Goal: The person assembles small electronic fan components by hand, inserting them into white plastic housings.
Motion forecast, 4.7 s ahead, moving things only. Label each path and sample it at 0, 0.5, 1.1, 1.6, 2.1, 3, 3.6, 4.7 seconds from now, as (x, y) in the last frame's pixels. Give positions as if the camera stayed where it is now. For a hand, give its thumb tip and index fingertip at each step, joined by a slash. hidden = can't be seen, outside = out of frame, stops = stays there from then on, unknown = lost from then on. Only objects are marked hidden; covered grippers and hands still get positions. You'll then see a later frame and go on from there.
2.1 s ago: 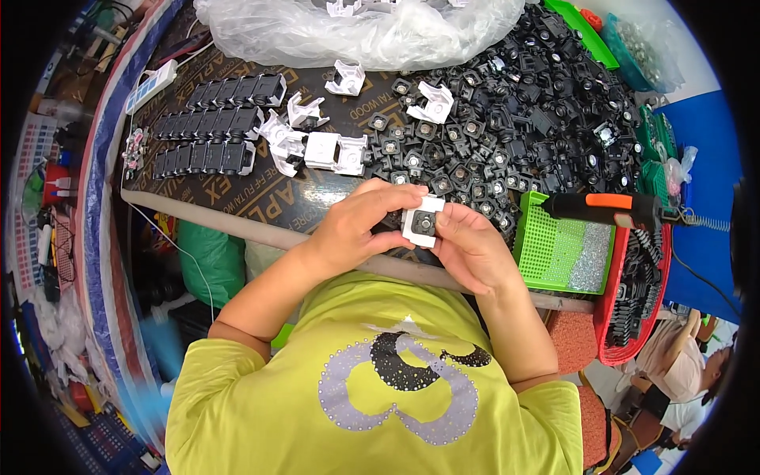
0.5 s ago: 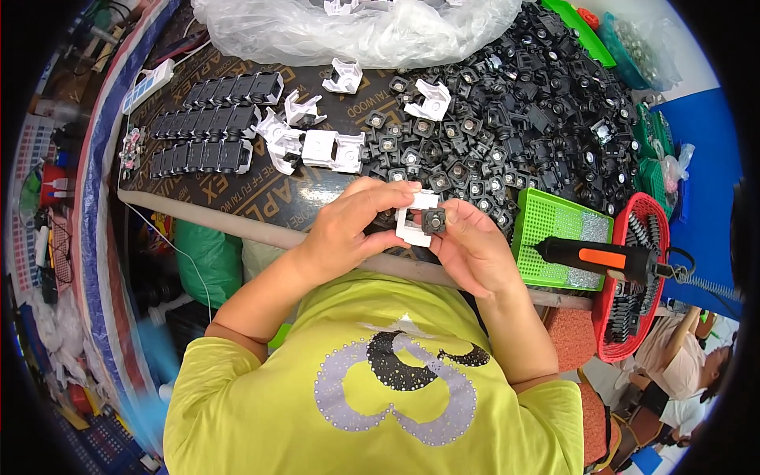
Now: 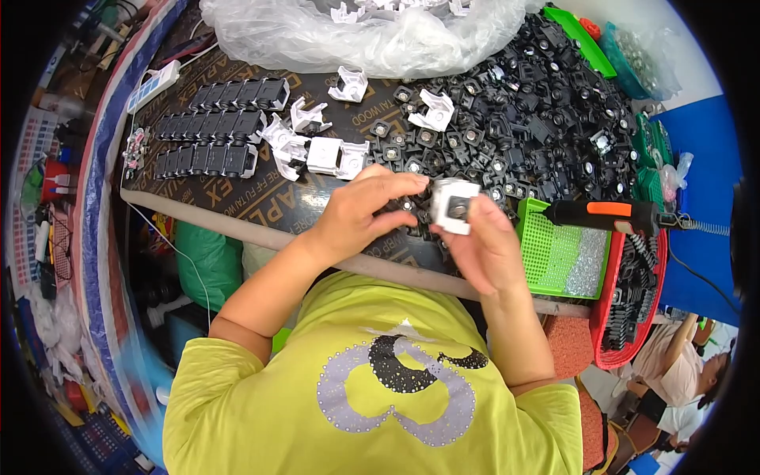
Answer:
white plastic housing: (454, 205) (335, 212) (301, 172) stops
white plastic housing: (432, 112) (432, 112) (432, 112) (438, 109) (412, 165) (406, 204) (353, 217) (325, 193)
small black fan component: hidden hidden hidden (429, 168) (457, 174) (415, 207) hidden hidden
left hand: (412, 223)/(423, 183) (341, 240)/(326, 219) (372, 100)/(375, 77) (430, 101)/(432, 88) (392, 175)/(423, 136) (397, 154)/(428, 181) (370, 231)/(365, 200) (380, 13)/outside
right hand: (472, 203)/(459, 202) (391, 202)/(396, 189) (407, 162)/(407, 160) (431, 172)/(434, 171) (472, 176)/(459, 168) (429, 206)/(418, 208) (408, 188)/(413, 178) (427, 173)/(419, 166)

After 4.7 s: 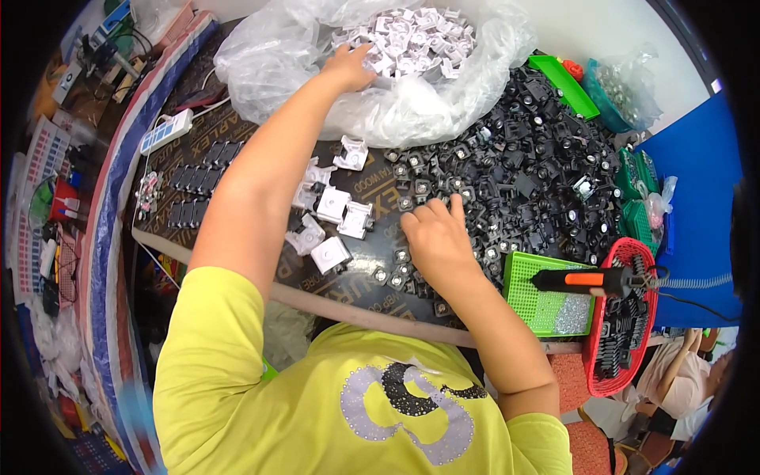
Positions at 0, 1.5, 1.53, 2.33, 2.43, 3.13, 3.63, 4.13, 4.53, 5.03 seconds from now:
white plastic housing: hidden (405, 181) (407, 181) (391, 249) (381, 239) (410, 265) (406, 271) stops
small black fan component: hidden (444, 257) (443, 258) (443, 263) (454, 260) (426, 269) (421, 273) stops
left hand: (374, 77)/(364, 45) (405, 208)/(416, 176) (404, 209)/(413, 173) (381, 265)/(393, 211) (339, 213)/(393, 213) (415, 308)/(419, 233) (413, 307)/(419, 240) (412, 309)/(417, 243) (407, 305)/(415, 241) (410, 311)/(419, 247)
right hand: (419, 235)/(412, 229) (446, 264)/(447, 247) (443, 264)/(445, 246) (462, 262)/(451, 257) (469, 261)/(459, 254) (444, 266)/(436, 264) (440, 268)/(430, 267) (439, 269)/(429, 269) stops

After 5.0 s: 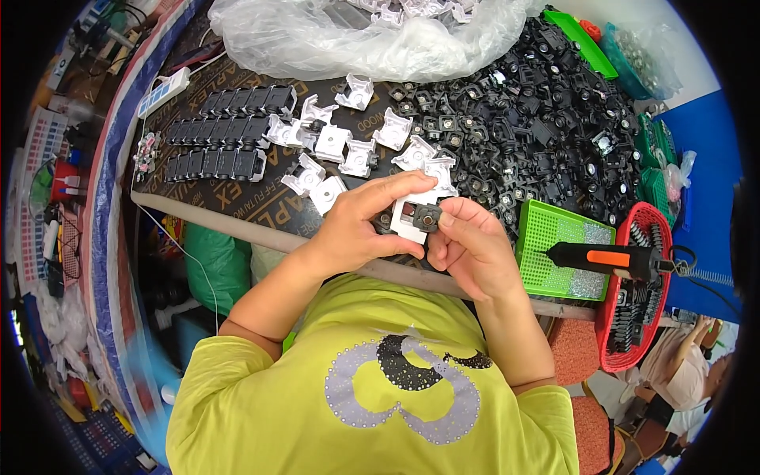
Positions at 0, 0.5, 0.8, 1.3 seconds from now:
white plastic housing: (413, 216) (387, 236) (350, 239) (373, 227)
small black fan component: (426, 217) (387, 236) (349, 242) hidden
left hand: (417, 256)/(429, 184) (395, 268)/(404, 207) (352, 267)/(359, 223) (366, 263)/(357, 215)
right hand: (447, 213)/(438, 211) (401, 237)/(404, 238) (477, 191)/(476, 181) (476, 199)/(470, 181)

